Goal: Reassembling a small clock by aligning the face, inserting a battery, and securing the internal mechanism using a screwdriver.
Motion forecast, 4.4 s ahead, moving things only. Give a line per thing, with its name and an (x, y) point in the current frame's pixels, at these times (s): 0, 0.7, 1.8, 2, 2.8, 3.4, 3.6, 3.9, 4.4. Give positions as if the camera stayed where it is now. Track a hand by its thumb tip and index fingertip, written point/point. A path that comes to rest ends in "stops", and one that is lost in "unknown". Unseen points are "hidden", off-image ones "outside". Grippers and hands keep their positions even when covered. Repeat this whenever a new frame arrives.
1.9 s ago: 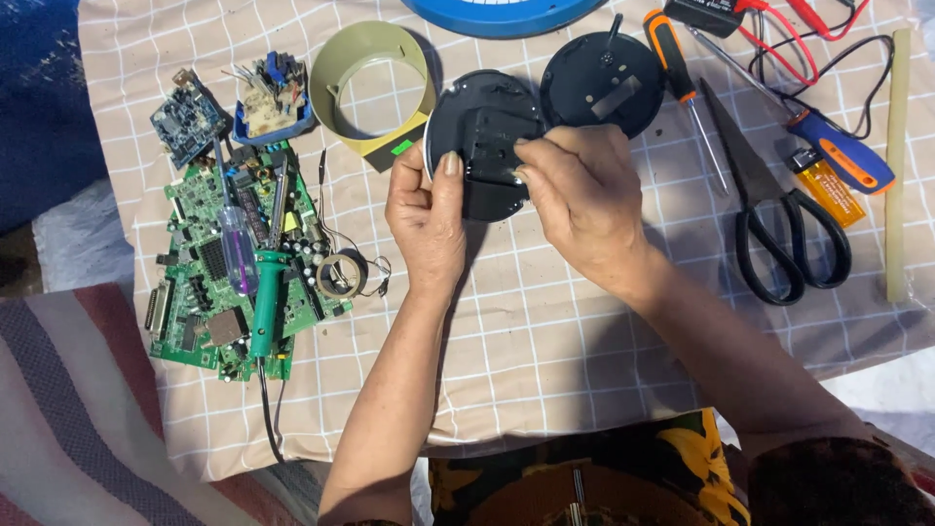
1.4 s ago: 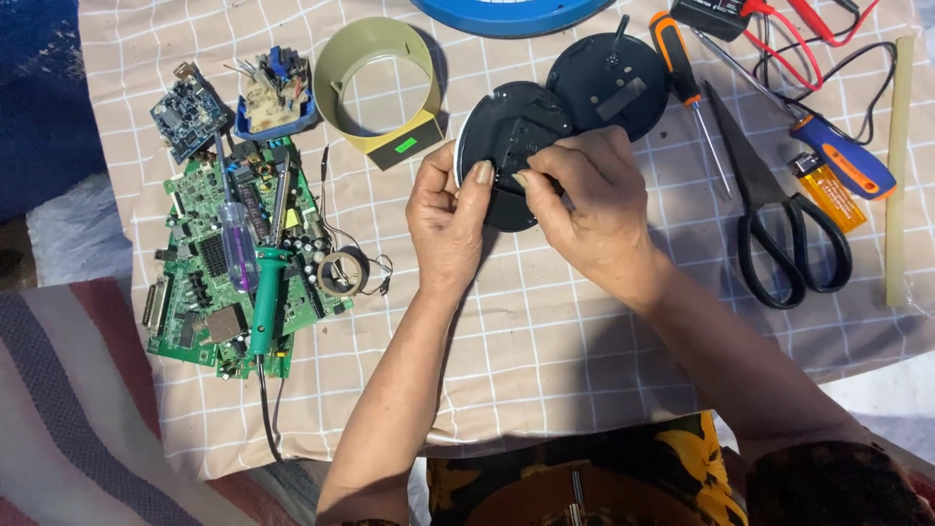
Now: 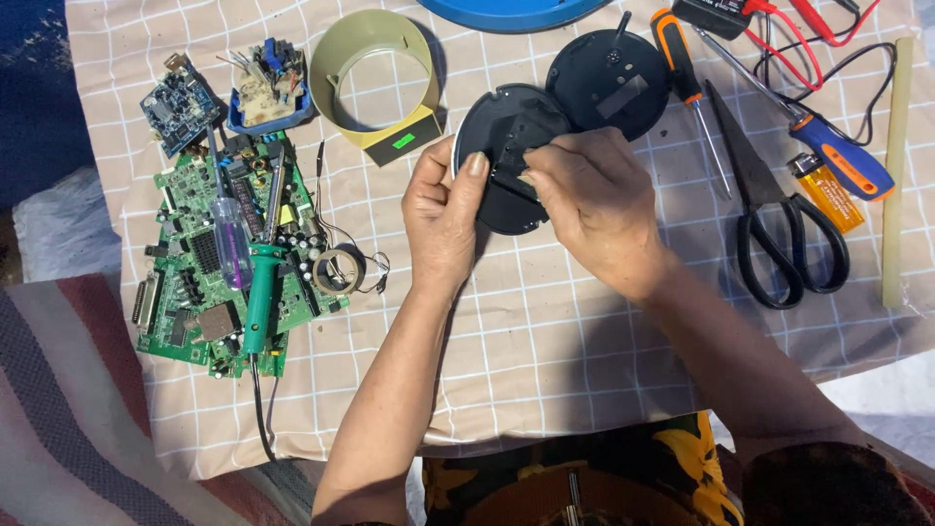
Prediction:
small white-faced clock with black mechanism: (513, 158) (489, 144) (519, 163) (518, 164) (490, 148) (517, 164) (524, 155) (517, 156) (512, 152)
left hand: (472, 155)/(466, 144) (446, 147)/(444, 139) (487, 157)/(482, 143) (485, 156)/(483, 141) (435, 142)/(446, 137) (435, 161)/(444, 112) (442, 157)/(453, 119) (445, 148)/(477, 135) (459, 140)/(478, 120)
right hand: (530, 160)/(528, 156) (550, 156)/(546, 153) (531, 162)/(529, 161) (530, 161)/(533, 161) (491, 239)/(529, 124) (518, 190)/(547, 126) (554, 142)/(507, 160) (544, 143)/(506, 171) (526, 174)/(519, 127)

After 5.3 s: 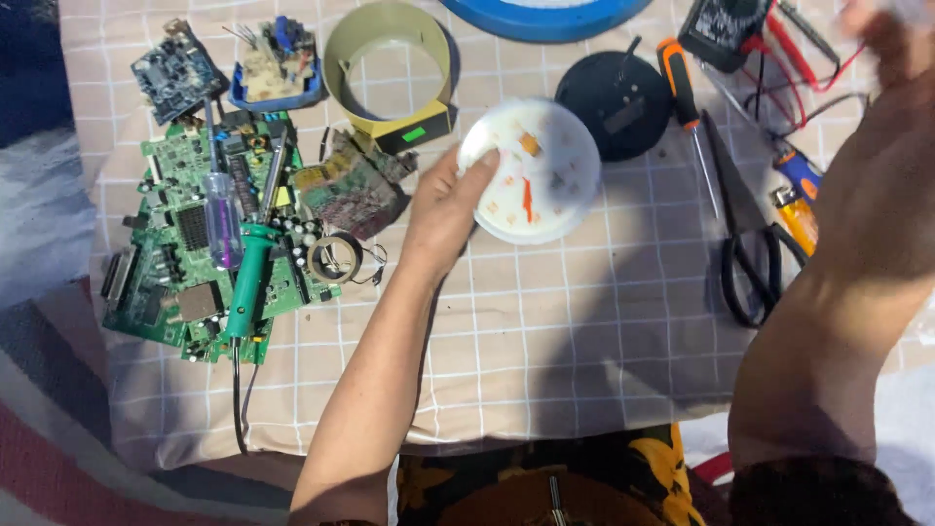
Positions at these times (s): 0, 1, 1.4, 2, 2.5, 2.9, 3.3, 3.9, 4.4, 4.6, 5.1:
small white-faced clock with black mechanism: (529, 169) (313, 94) (482, 128) (426, 185) (450, 201) (469, 204) (443, 198) (461, 147) (488, 126) (504, 142) (494, 132)
dark multicolored knitted rag: (355, 183) (445, 157) (579, 115) (548, 160) (506, 218) (526, 165) (567, 151) (620, 117) (585, 131) (533, 120) (592, 122)
left hand: (494, 154)/(504, 144) (295, 115)/(313, 77) (457, 142)/(470, 107) (437, 165)/(483, 172) (459, 152)/(500, 135) (462, 154)/(513, 149) (461, 159)/(498, 155) (454, 147)/(460, 148) (447, 153)/(436, 130) (472, 165)/(463, 136) (437, 157)/(434, 124)

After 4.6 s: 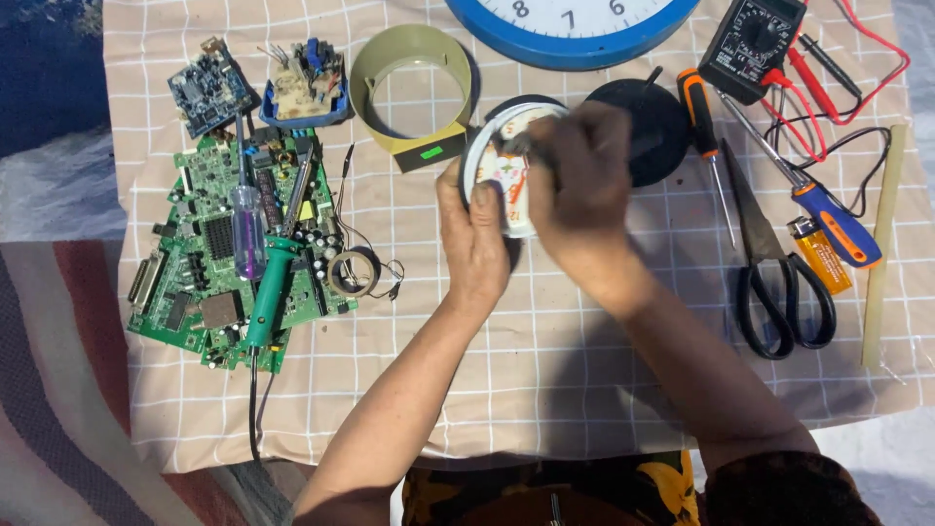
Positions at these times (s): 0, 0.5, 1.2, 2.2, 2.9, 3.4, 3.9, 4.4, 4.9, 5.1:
small white-faced clock with black mechanism: (508, 165) (500, 155) (462, 146) (543, 189) (482, 299) (505, 278) (518, 280) stops
dark multicolored knitted rag: (535, 148) (589, 154) (740, 224) (724, 276) stops
left hand: (476, 187)/(469, 158) (443, 179)/(442, 146) (395, 170)/(389, 157) (415, 201)/(502, 155) (463, 289)/(469, 289) (486, 297)/(444, 261) (553, 239)/(555, 229) (590, 171)/(605, 159) (618, 183)/(616, 159) (609, 174)/(614, 157)
right hand: (550, 154)/(531, 139) (571, 125)/(567, 111) (705, 193)/(727, 183) (578, 237)/(582, 205) (616, 334)/(610, 318) (605, 510)/(591, 506) (558, 479)/(534, 463) (566, 479)/(533, 476) stops

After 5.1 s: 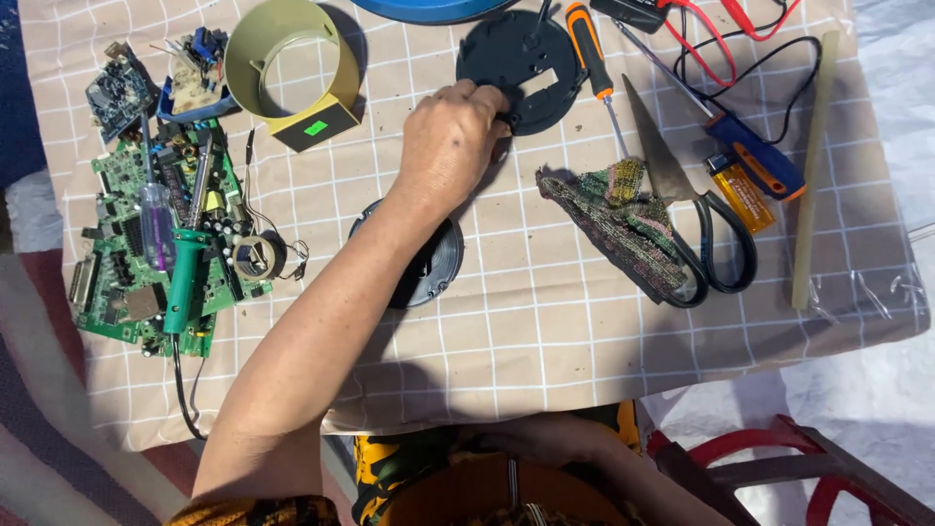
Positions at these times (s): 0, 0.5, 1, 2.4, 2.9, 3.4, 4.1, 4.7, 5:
round black clock back cover: (522, 70) (478, 87) (514, 86) (506, 88) (506, 88) (506, 88) (518, 71) (505, 71) (405, 118)
left hand: (498, 132)/(498, 112) (436, 126)/(432, 119) (484, 125)/(478, 107) (400, 310)/(346, 223) (409, 171)/(407, 162) (442, 152)/(453, 148) (482, 122)/(492, 86) (473, 109)/(466, 107) (355, 155)/(349, 187)
right hand: (483, 442)/(455, 437) (486, 444)/(463, 436) (473, 447)/(451, 448) (462, 445)/(442, 446) (472, 452)/(453, 450) (488, 444)/(470, 438) (488, 442)/(461, 435) (473, 446)/(455, 433) (481, 467)/(468, 459)

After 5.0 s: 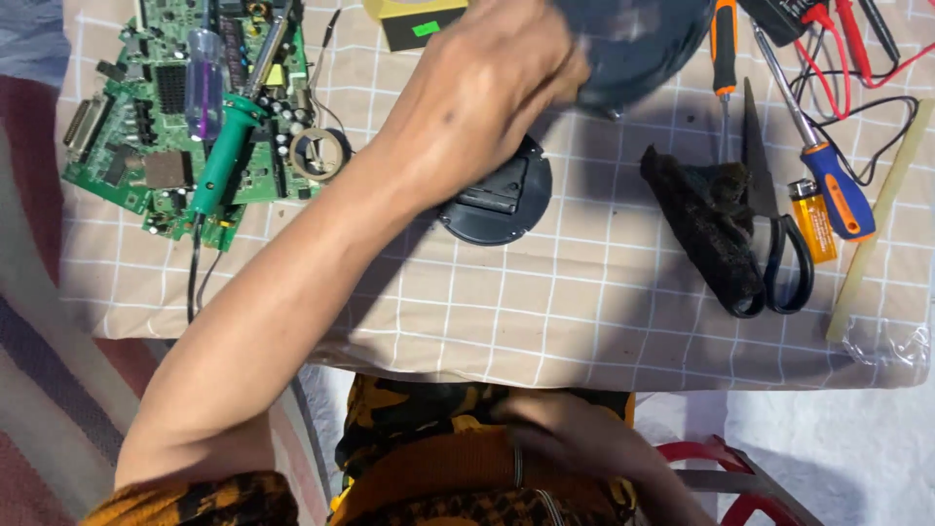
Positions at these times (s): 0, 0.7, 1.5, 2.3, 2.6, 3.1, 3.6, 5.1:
round black clock back cover: (631, 37) (491, 178) (497, 175) (499, 169) (502, 175) (509, 173) (505, 178) (513, 180)
left hand: (569, 59)/(543, 95) (467, 235)/(455, 248) (447, 218)/(441, 176) (442, 200)/(443, 185) (443, 206)/(445, 192) (454, 218)/(456, 207) (470, 246)/(451, 134) (455, 187)/(451, 181)
right hand: (514, 431)/(494, 420) (563, 232)/(554, 217) (568, 215)/(570, 189) (559, 229)/(551, 214) (555, 240)/(550, 226) (565, 236)/(561, 221) (542, 239)/(582, 175) (542, 188)/(558, 174)

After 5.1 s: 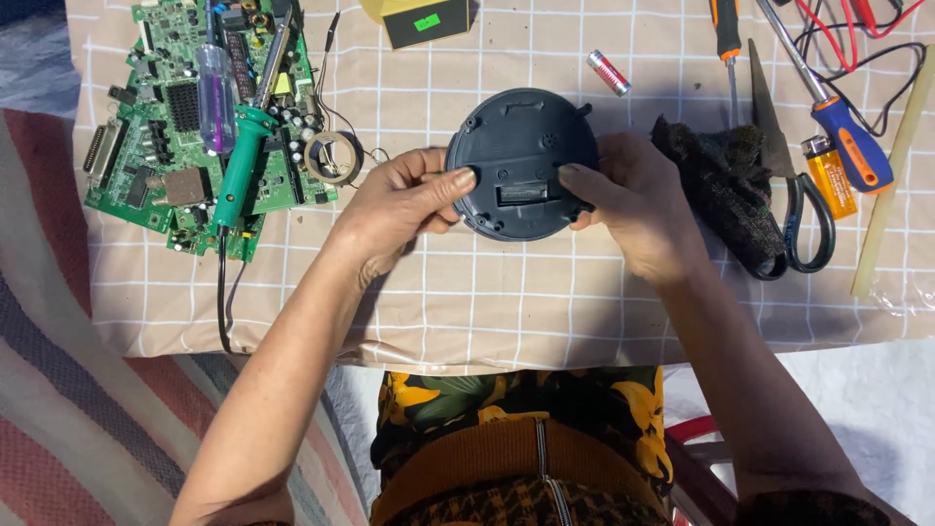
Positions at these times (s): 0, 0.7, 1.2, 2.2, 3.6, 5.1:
small white-faced clock with black mechanism: (517, 169) (516, 183) (521, 199) (518, 212) (516, 228) (515, 210)
round black clock back cover: (524, 164) (530, 187) (532, 202) (533, 220) (518, 239) (513, 218)
left hand: (470, 175)/(462, 171) (502, 227)/(483, 191) (448, 196)/(487, 160) (524, 262)/(498, 208) (490, 246)/(483, 201) (429, 176)/(464, 165)
right hand: (556, 167)/(568, 154) (566, 185)/(578, 192) (594, 179)/(584, 204) (579, 216)/(578, 179) (544, 239)/(540, 176) (588, 223)/(542, 180)

